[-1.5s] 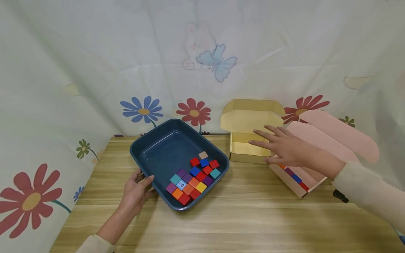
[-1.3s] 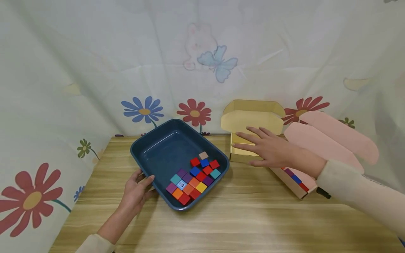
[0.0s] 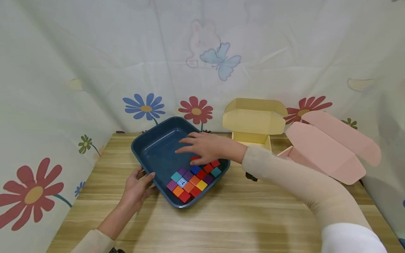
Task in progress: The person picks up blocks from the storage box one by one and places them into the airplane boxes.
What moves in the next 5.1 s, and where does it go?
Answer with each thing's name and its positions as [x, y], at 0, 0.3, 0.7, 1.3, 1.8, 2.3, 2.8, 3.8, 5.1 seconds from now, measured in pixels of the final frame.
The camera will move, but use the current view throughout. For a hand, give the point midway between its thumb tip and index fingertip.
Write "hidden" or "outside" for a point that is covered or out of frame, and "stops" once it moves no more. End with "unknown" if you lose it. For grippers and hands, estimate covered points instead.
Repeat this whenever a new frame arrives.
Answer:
red cube block: [195, 160] hidden hidden hidden [192, 160] [191, 156] [194, 152] [229, 147] [285, 151]
right hand: [181, 158] [182, 159] [186, 163] [190, 165] [191, 165] [190, 161] [191, 156] [223, 149] [276, 155]

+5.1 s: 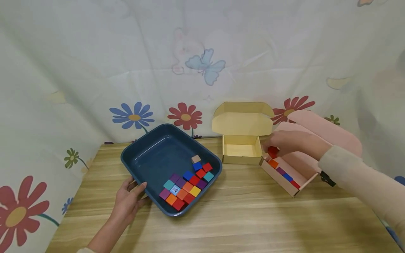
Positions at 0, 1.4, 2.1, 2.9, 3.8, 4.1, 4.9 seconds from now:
red cube block: [273, 151] [276, 163] stops
right hand: [265, 155] [270, 165] [266, 163] [253, 149] [187, 156] [179, 162] [169, 180]

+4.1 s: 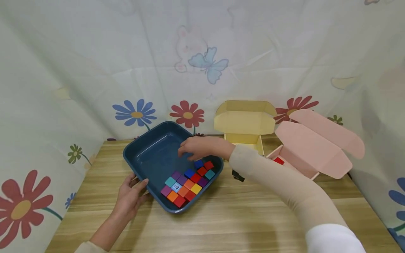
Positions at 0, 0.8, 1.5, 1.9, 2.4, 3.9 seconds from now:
dark purple cube block: [177, 175] [177, 175] [174, 174] [172, 170] [174, 162] [220, 146]
right hand: [180, 160] [170, 177] [172, 177] [170, 173] [172, 165] [215, 150]

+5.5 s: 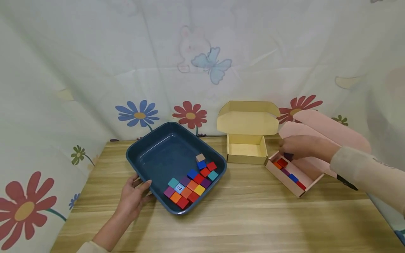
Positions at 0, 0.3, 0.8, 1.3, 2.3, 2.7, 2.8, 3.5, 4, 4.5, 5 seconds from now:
right hand: [280, 157] [275, 159] [278, 160] [277, 164] [248, 143] [217, 149] [211, 150] [179, 168] [169, 181] [167, 186] [170, 188]

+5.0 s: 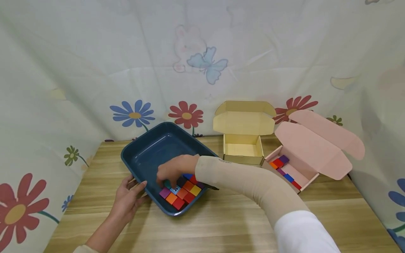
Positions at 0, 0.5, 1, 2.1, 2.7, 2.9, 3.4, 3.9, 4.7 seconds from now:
teal cube block: [168, 183] [167, 181] [175, 170] [202, 159] [220, 158] [230, 158] [251, 161] [273, 160] [288, 167]
right hand: [165, 189] [164, 184] [171, 174] [195, 162] [215, 160] [223, 161] [243, 162] [265, 163] [277, 166]

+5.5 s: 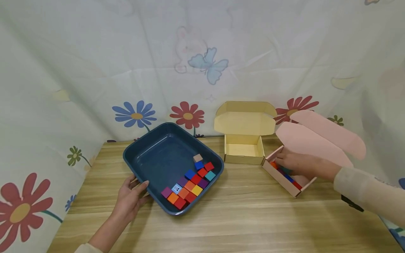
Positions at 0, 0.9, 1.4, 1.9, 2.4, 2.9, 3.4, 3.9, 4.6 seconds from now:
purple cube block: [166, 192] [166, 192] [166, 192] [166, 192] [166, 192] [166, 192] [166, 193] [165, 190] [180, 169]
right hand: [276, 169] [251, 153] [213, 157] [180, 169] [160, 184] [159, 191] [164, 196] [162, 194] [176, 173]

